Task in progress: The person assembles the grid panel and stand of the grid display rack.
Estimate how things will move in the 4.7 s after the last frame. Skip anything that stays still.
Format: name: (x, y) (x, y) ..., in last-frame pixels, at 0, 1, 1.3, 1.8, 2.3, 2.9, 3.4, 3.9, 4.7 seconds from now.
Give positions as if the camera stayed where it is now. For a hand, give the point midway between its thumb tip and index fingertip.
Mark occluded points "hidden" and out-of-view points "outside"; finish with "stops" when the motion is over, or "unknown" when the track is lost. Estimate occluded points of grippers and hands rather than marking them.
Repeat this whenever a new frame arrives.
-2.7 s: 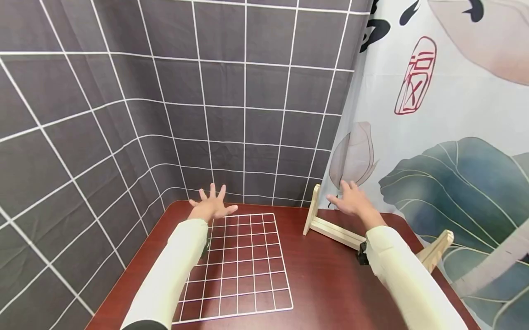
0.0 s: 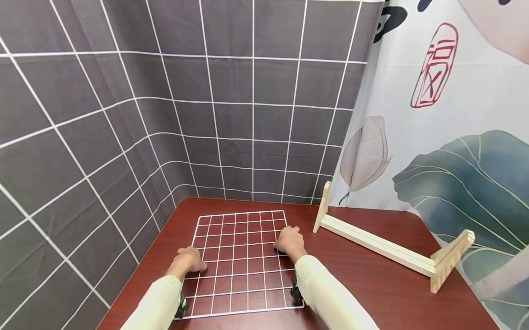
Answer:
white wire grid panel: (241, 258) (245, 255) (246, 251) (249, 243) (250, 232) (250, 218) (252, 201) (255, 190) (256, 183)
left hand: (201, 267) (206, 263) (207, 260) (208, 252) (206, 237) (205, 222) (204, 206) (205, 195) (208, 188)
right hand: (284, 242) (288, 236) (290, 232) (293, 223) (297, 211) (300, 196) (306, 183) (310, 174) (313, 171)

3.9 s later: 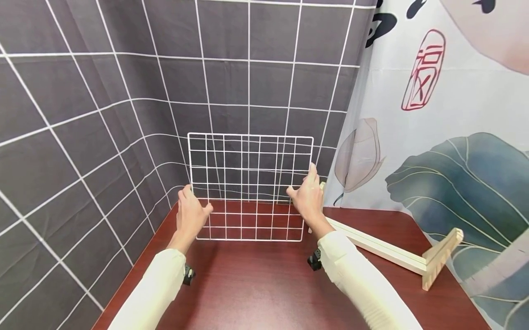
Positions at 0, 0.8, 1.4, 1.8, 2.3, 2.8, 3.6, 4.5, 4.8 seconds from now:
left hand: (201, 196) (204, 188) (216, 184) (244, 186) (261, 187) (258, 190) stops

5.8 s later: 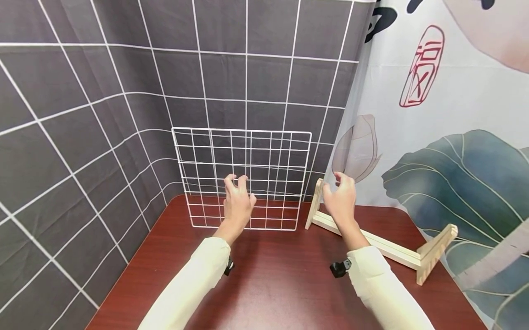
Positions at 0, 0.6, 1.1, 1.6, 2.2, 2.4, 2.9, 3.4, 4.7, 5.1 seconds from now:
wooden rack stand: (366, 238) (366, 238) (366, 238) (366, 238) (364, 238) (363, 237) (360, 235) (354, 234) (336, 230) (329, 228)
right hand: (336, 179) (392, 192) (440, 207) (461, 228) (459, 232) (459, 231) (453, 228) (443, 225) (415, 213) (404, 208)

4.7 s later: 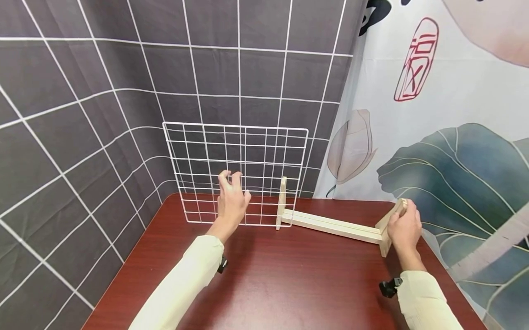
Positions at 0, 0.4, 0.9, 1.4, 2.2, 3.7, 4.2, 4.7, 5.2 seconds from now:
white wire grid panel: (236, 180) (238, 179) (240, 178) (240, 177) (242, 176) (269, 148) (285, 138) (294, 135) (291, 136)
wooden rack stand: (331, 225) (324, 224) (315, 223) (305, 222) (292, 221) (285, 221) stops
left hand: (246, 184) (247, 184) (248, 183) (249, 183) (252, 181) (278, 155) (292, 146) (300, 141) (299, 140)
right hand: (409, 207) (399, 203) (386, 199) (373, 196) (357, 193) (348, 193) stops

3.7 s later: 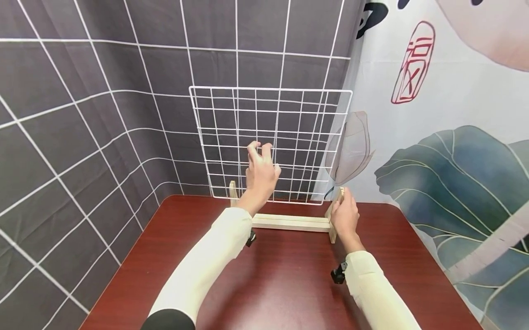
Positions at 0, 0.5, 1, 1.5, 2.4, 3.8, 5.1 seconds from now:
white wire grid panel: (267, 149) (283, 140) (292, 137) (289, 138) (291, 142) (290, 148) (290, 152)
left hand: (276, 156) (290, 147) (298, 143) (297, 142) (298, 148) (298, 153) (297, 156)
right hand: (346, 195) (345, 195) (346, 195) (345, 196) (346, 195) (346, 196) (361, 151)

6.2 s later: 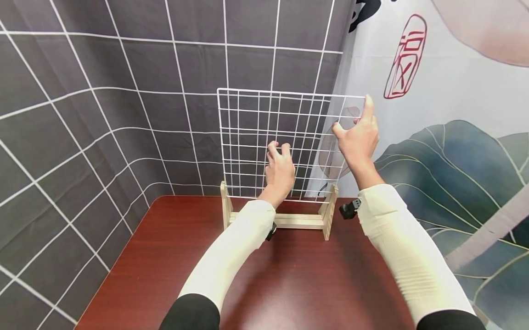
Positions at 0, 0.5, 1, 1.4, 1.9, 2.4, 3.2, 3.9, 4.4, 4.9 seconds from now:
white wire grid panel: (285, 150) (285, 150) (284, 151) (284, 152) (285, 153) (284, 157) (283, 166) (283, 173) stops
left hand: (290, 154) (291, 147) (252, 117) (230, 105) (231, 106) (232, 110) (231, 122) (233, 134) (233, 139) (233, 142)
right hand: (356, 107) (356, 107) (356, 107) (355, 107) (355, 110) (353, 115) (348, 126) (345, 137) (343, 143) (342, 144)

